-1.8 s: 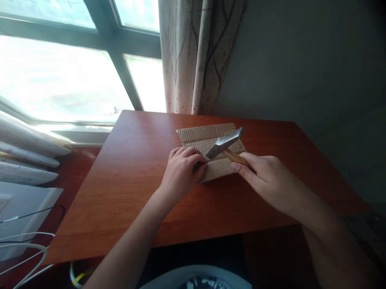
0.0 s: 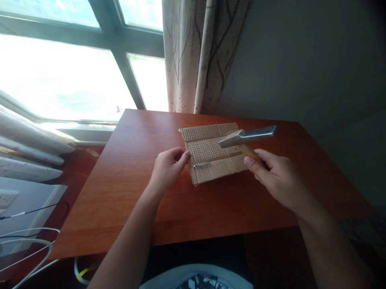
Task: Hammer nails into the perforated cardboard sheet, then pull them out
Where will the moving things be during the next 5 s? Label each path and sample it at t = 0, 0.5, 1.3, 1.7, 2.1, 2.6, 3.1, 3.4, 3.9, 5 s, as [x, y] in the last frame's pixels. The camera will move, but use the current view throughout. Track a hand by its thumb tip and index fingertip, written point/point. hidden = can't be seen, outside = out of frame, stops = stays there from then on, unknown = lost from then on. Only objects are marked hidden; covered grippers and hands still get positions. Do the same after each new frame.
hammer with wooden handle: [252, 154] [302, 175] [260, 168] [256, 172] stops
left hand: [190, 153]/[189, 161] [191, 154]/[189, 162] [190, 154]/[188, 163] [191, 154]/[188, 163] [191, 154]/[188, 163] [191, 155]/[188, 163] [191, 154]/[188, 163] [191, 154]/[189, 162] [193, 152]/[188, 162] [186, 148]/[183, 155]
right hand: [245, 160]/[254, 172] [285, 150]/[284, 146] [248, 150]/[250, 147] [245, 150]/[245, 147] [244, 150]/[243, 149] [242, 150]/[241, 150] [242, 150]/[241, 150] [247, 142]/[245, 143] [242, 146]/[238, 147] [247, 143]/[242, 143]

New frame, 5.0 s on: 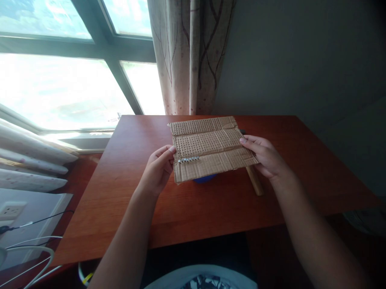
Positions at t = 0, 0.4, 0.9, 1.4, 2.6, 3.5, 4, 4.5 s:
perforated cardboard sheet: [209, 148] [207, 152] [207, 153] [209, 152] [275, 132] stops
blue plastic box: [204, 178] [204, 178] [204, 178] [204, 178] [264, 154] [261, 152] stops
left hand: [178, 149]/[176, 156] [180, 153]/[172, 160] [181, 152]/[184, 151] [185, 153]/[188, 151] [255, 132]/[257, 133] [199, 155]/[202, 145] [201, 159]/[207, 155] [202, 158]/[207, 154]
right hand: [238, 141]/[234, 141] [233, 145]/[230, 147] [243, 148]/[235, 150] [240, 164]/[228, 157] [289, 145]/[286, 146] [193, 146]/[191, 155] [195, 150]/[198, 164] [194, 150]/[197, 164]

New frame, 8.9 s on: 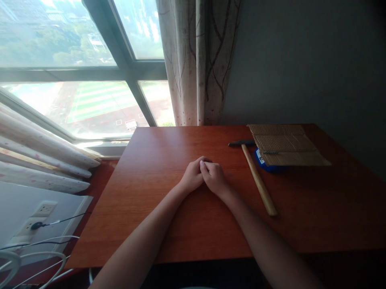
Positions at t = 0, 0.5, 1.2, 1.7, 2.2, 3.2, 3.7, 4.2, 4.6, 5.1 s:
hammer with wooden handle: [256, 175] [256, 175] [256, 175] [256, 175] [256, 175] [256, 175] [255, 175] [244, 177] [208, 179] [179, 190]
left hand: [208, 171]/[213, 166] [208, 169]/[213, 165] [207, 170]/[213, 165] [208, 170]/[213, 165] [208, 170]/[213, 166] [209, 174]/[215, 171] [209, 175]/[216, 171] [210, 175]/[216, 168] [207, 162]/[200, 151] [178, 162]/[174, 155]
right hand: [201, 162]/[201, 175] [201, 162]/[202, 175] [201, 162]/[202, 175] [201, 162]/[202, 175] [201, 162]/[201, 175] [259, 184]/[267, 188] [255, 184]/[262, 183] [243, 184]/[249, 185] [211, 190]/[215, 188] [205, 190]/[208, 194]

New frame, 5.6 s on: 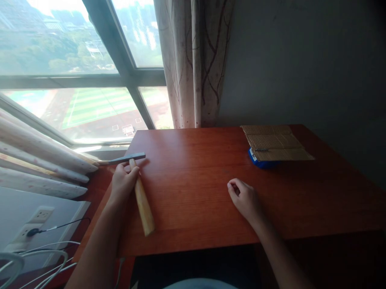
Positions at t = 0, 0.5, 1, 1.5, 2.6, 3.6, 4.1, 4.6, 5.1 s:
perforated cardboard sheet: [275, 143] [275, 143] [275, 143] [275, 143] [185, 136] [179, 137] stops
blue plastic box: [263, 162] [263, 162] [263, 162] [263, 162] [186, 157] [174, 160] stops
metal nail: hidden hidden hidden hidden hidden [166, 147] [165, 149] [150, 143] hidden
left hand: [139, 168]/[133, 163] [139, 167]/[132, 164] [143, 168]/[135, 170] [213, 157]/[214, 156] [170, 143]/[172, 144] [164, 147]/[164, 145] [163, 149]/[164, 149] [144, 139]/[146, 140] [167, 151]/[167, 149]
right hand: [230, 185]/[229, 189] [230, 185]/[229, 190] [231, 185]/[230, 189] [305, 167]/[296, 166] [197, 143]/[193, 144] [170, 148]/[172, 138] stops

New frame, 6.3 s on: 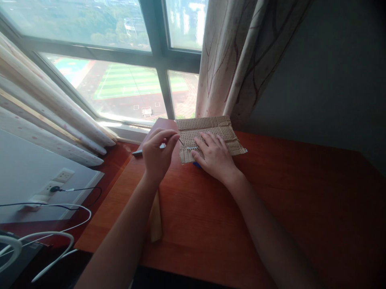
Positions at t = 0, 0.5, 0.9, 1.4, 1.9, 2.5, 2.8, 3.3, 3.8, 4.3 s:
metal nail: [182, 142] [170, 160] [174, 164] [173, 170] stops
metal nail: [189, 150] [189, 150] [189, 150] [189, 150] [193, 150] [192, 150] [189, 143] [167, 157] [168, 163] [171, 170]
left hand: [179, 136]/[179, 137] [170, 158]/[169, 161] [173, 161]/[171, 162] [170, 147]/[171, 146] [188, 149]/[189, 149] [188, 146]/[187, 147] [182, 135]/[181, 136] [166, 157]/[165, 157] [167, 158]/[165, 158] [183, 147]/[181, 145]

